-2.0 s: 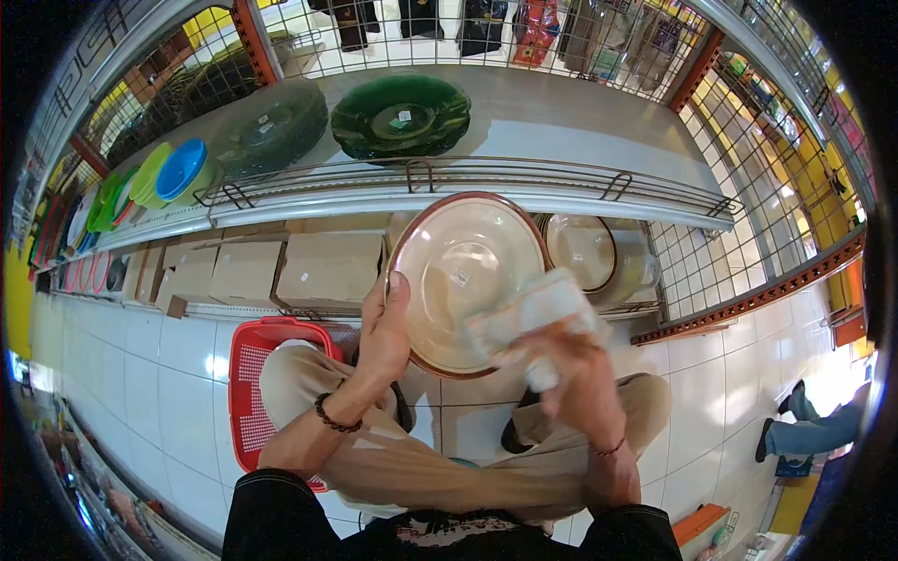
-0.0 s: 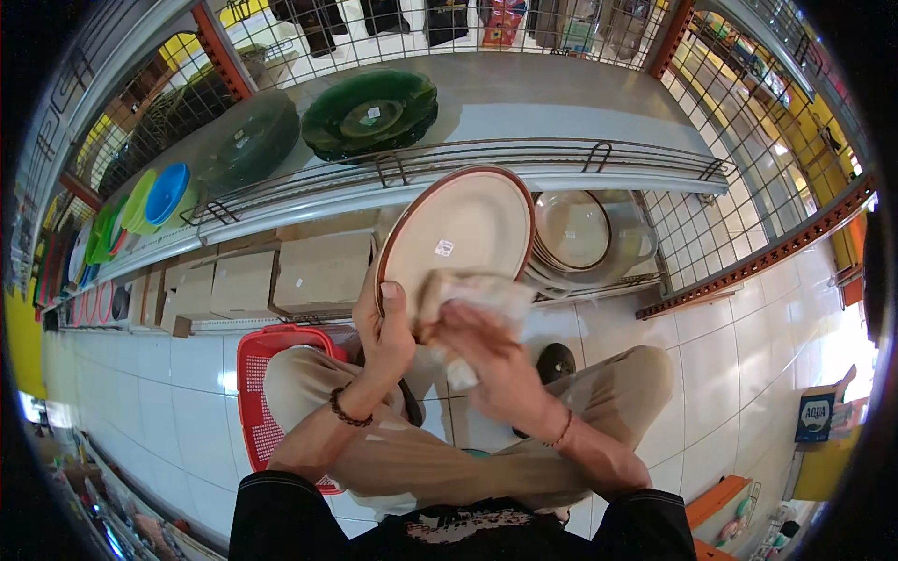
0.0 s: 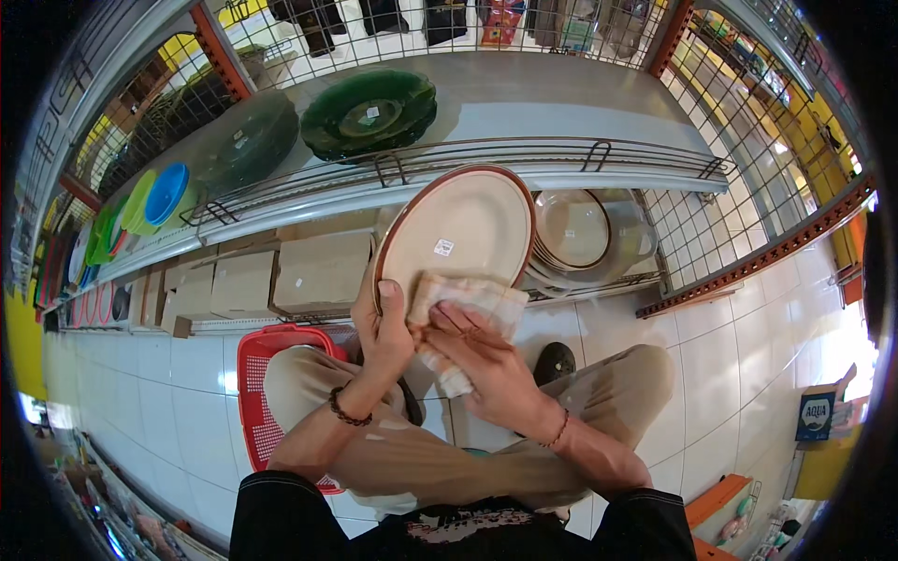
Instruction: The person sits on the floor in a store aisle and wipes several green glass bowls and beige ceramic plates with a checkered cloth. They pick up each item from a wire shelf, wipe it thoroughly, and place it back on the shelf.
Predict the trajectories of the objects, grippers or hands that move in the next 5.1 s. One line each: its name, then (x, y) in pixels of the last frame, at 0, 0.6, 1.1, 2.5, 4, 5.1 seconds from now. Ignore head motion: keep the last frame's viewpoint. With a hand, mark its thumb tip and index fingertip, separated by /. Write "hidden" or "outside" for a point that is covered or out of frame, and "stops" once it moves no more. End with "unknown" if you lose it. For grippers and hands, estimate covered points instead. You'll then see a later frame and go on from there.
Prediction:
beige ceramic plate with brown rim: (455, 252) (444, 255) (480, 313) (485, 294) (476, 307) (452, 279)
white and orange checkered cloth: (466, 320) (516, 298) (503, 289) hidden (528, 276) (459, 340)
left hand: (386, 282)/(396, 256) (367, 278)/(378, 248) (430, 297)/(443, 269) (399, 273)/(421, 263) (435, 313)/(448, 331) (366, 275)/(403, 267)
right hand: (468, 359)/(447, 326) (493, 337)/(471, 311) (488, 326)/(471, 290) (585, 283)/(546, 258) (501, 320)/(504, 266) (450, 395)/(421, 376)

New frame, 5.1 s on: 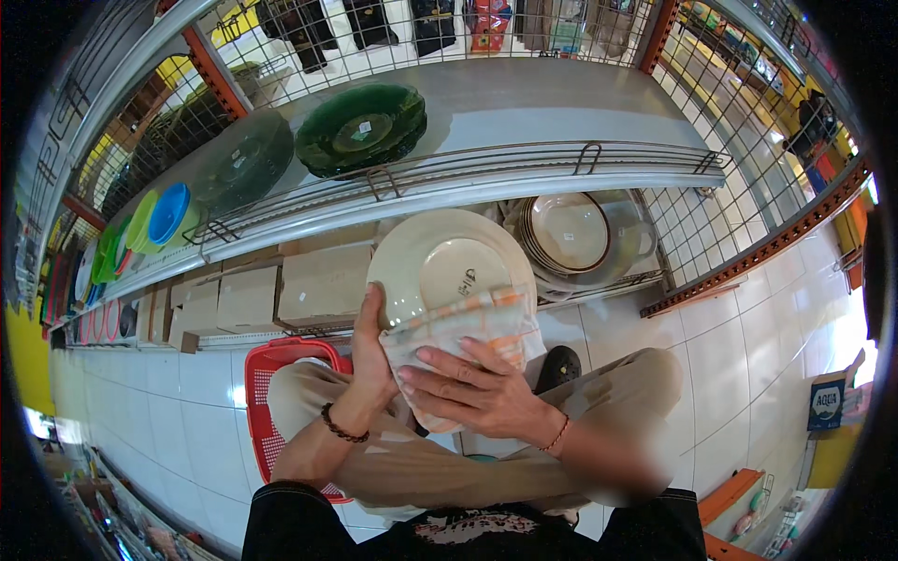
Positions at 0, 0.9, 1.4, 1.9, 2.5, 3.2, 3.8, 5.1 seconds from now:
beige ceramic plate with brown rim: (452, 288) (479, 338) (481, 346) (490, 311) (543, 273) (474, 313) (477, 334) (430, 285)
white and orange checkered cloth: (460, 348) (554, 270) (536, 275) (594, 321) (643, 315) (606, 286) (520, 310) (504, 373)
left hand: (367, 287)/(404, 278) (420, 326)/(444, 341) (431, 332)/(449, 345) (364, 309)/(406, 289) (355, 280)/(398, 302) (395, 288)/(426, 288) (423, 314)/(446, 308) (349, 306)/(366, 274)
right hand: (453, 402)/(423, 383) (538, 310)/(543, 265) (520, 332)/(518, 280) (597, 285)/(591, 268) (626, 295)/(634, 279) (612, 297)/(616, 281) (507, 352)/(486, 319) (527, 401)/(509, 370)

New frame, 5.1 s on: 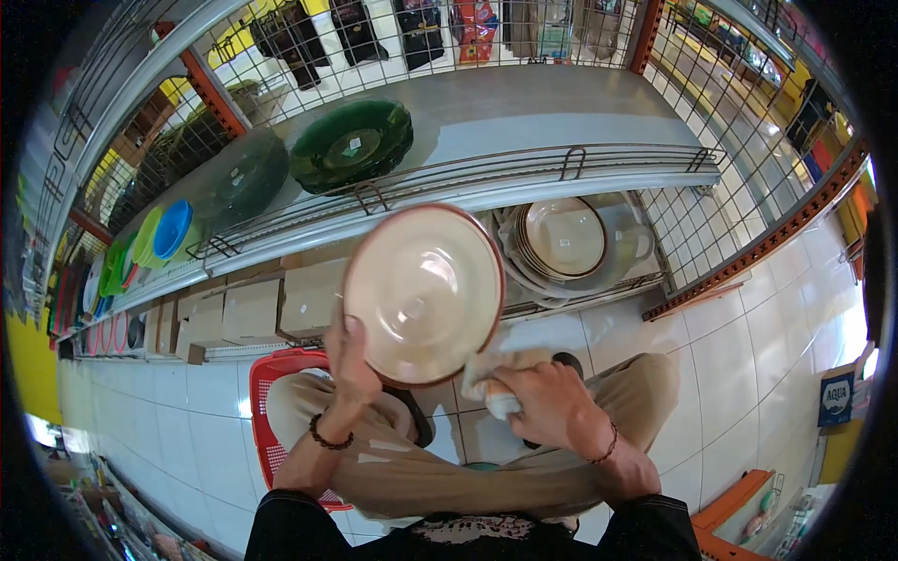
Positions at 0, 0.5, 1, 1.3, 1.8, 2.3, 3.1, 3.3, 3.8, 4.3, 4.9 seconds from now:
beige ceramic plate with brown rim: (422, 295) (475, 96) (622, 85) (643, 105) (649, 111) (656, 114) stops
beige ceramic plate with brown rim: (564, 237) (564, 237) (564, 237) (564, 237) (564, 237) (564, 237) (564, 237) (560, 234) (570, 237) (492, 279) (448, 310)
white and orange checkered cloth: (495, 380) (477, 401) (537, 394) (543, 396) (535, 400) (538, 398) (530, 404) (530, 404) (526, 400) (540, 374) (456, 341)
left hand: (338, 316)/(356, 285) (372, 85)/(391, 77) (592, 63)/(601, 73) (622, 81)/(616, 86) (630, 77)/(628, 88) (633, 79)/(629, 77) (536, 237)/(512, 228) (517, 227)/(495, 219) (537, 227)/(534, 228) (439, 256)/(441, 254) (393, 306)/(414, 292)
right hand: (519, 408)/(501, 377) (497, 405)/(491, 394) (490, 407)/(490, 399) (495, 410)/(491, 403) (486, 413)/(483, 408) (483, 422)/(484, 410) (470, 419)/(473, 414) (471, 421)/(474, 416) (491, 417)/(483, 407) (559, 336)/(547, 321) (460, 394)/(438, 358)

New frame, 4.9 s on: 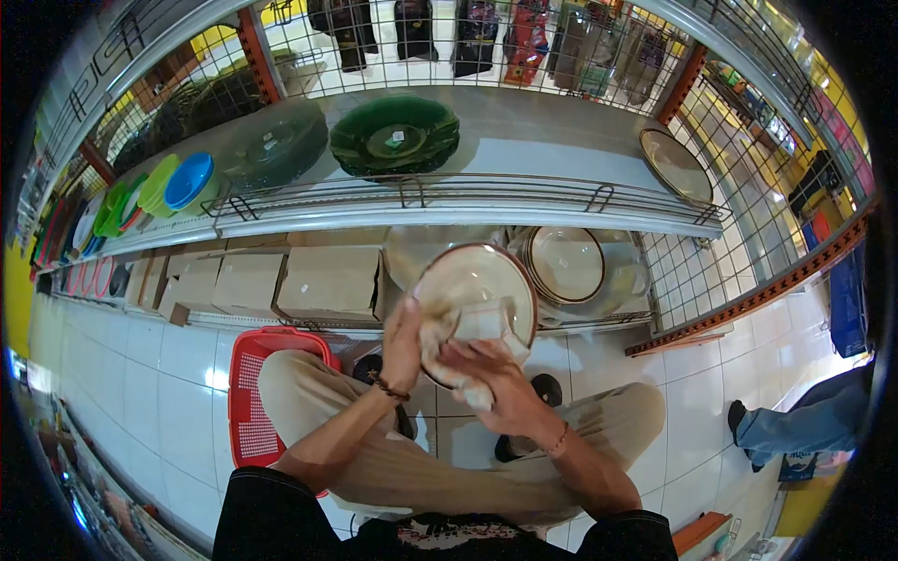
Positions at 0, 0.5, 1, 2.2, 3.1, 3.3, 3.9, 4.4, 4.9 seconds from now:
beige ceramic plate with brown rim: (476, 311) (461, 310) (453, 291) (473, 320) (463, 308) (439, 297) (467, 310) (477, 322) (449, 299)
white and orange checkered cloth: (469, 344) (556, 288) (464, 360) (512, 321) (466, 365) (526, 359) (522, 336) (500, 341) (559, 332)
left hand: (412, 300)/(432, 291) (406, 298)/(426, 288) (400, 306)/(410, 285) (423, 316)/(437, 298) (408, 310)/(428, 300) (392, 297)/(411, 285) (415, 323)/(431, 300) (439, 330)/(442, 308) (398, 304)/(411, 288)
right hand: (463, 395)/(449, 357) (535, 340)/(531, 300) (485, 397)/(472, 367) (525, 351)/(531, 306) (483, 414)/(458, 385) (525, 366)/(524, 341) (508, 374)/(503, 334) (496, 362)/(496, 343) (570, 327)/(574, 301)

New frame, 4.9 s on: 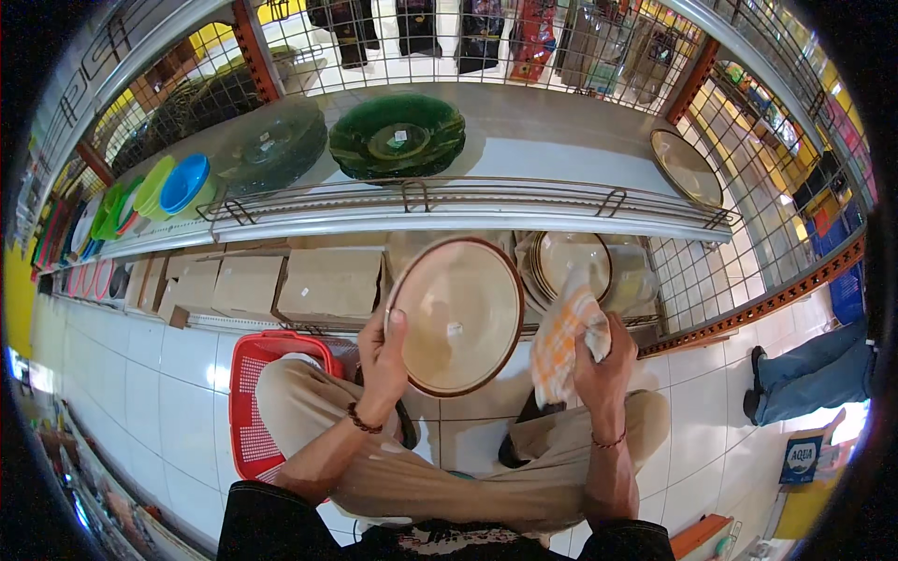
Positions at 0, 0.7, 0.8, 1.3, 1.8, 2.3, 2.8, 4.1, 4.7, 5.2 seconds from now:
beige ceramic plate with brown rim: (455, 317) (432, 296) (436, 297) (486, 355) (473, 361) (493, 324) (481, 317) (479, 351) (448, 331) (434, 313)
white and orange checkered cloth: (567, 341) (574, 341) (585, 338) (586, 342) (573, 343) (530, 339) (483, 353) (557, 335) (496, 323) (489, 324)
left hand: (400, 313)/(413, 295) (351, 298)/(374, 279) (349, 295)/(379, 278) (398, 306)/(437, 307) (429, 324)/(462, 332) (433, 321)/(458, 318) (434, 340)/(453, 335) (413, 338)/(437, 347) (384, 320)/(408, 312) (363, 309)/(388, 298)
right hand: (579, 335)/(582, 309) (586, 334)/(580, 316) (596, 330)/(590, 312) (555, 354)/(537, 328) (546, 359)/(524, 335) (522, 373)/(537, 342) (483, 397)/(472, 352) (533, 348)/(541, 315) (484, 382)/(481, 337) (497, 379)/(488, 341)

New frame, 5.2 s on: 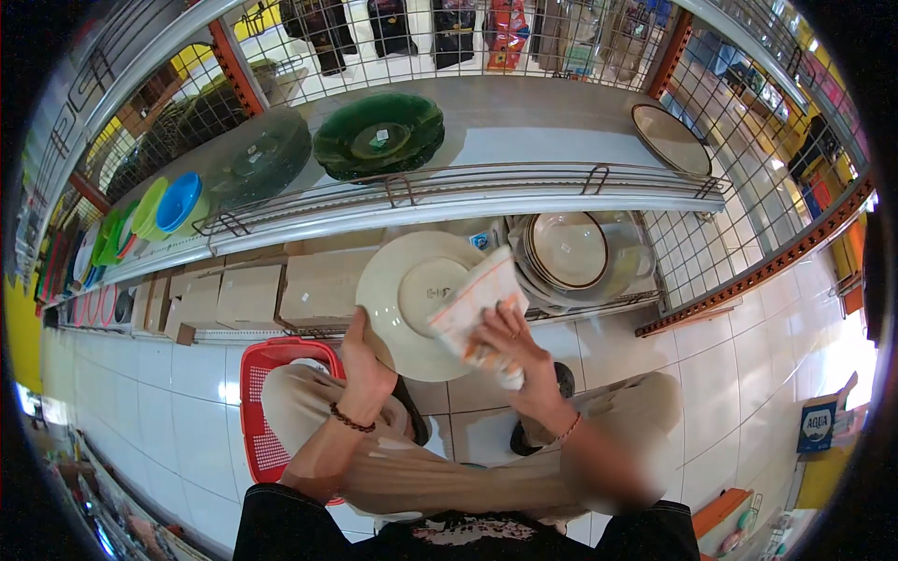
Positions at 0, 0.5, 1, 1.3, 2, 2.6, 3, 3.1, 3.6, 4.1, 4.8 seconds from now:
beige ceramic plate with brown rim: (428, 306) (453, 322) (456, 329) (451, 326) (479, 337) (525, 197) (718, 158) (722, 142) (680, 135) (676, 140) (712, 157)
white and orange checkered cloth: (481, 311) (539, 283) (484, 347) (528, 326) (486, 335) (536, 356) (492, 400) (529, 394) (539, 397) (548, 399) (554, 399)
left hand: (358, 308)/(382, 295) (369, 327)/(396, 309) (386, 321)/(410, 333) (373, 321)/(400, 321) (448, 347)/(451, 359) (443, 275)/(426, 254) (685, 191)/(694, 181) (692, 168)/(698, 160) (669, 140)/(669, 133) (662, 157)/(668, 155) (683, 250)/(679, 241)
right hand: (495, 365)/(482, 328) (521, 331)/(530, 286) (475, 379)/(451, 351) (530, 331)/(535, 282) (490, 389)/(457, 363) (541, 370)/(531, 349) (506, 402)/(499, 392) (503, 405)/(497, 396) (498, 410)/(493, 404) (499, 410)/(497, 406) (501, 409)/(500, 404)

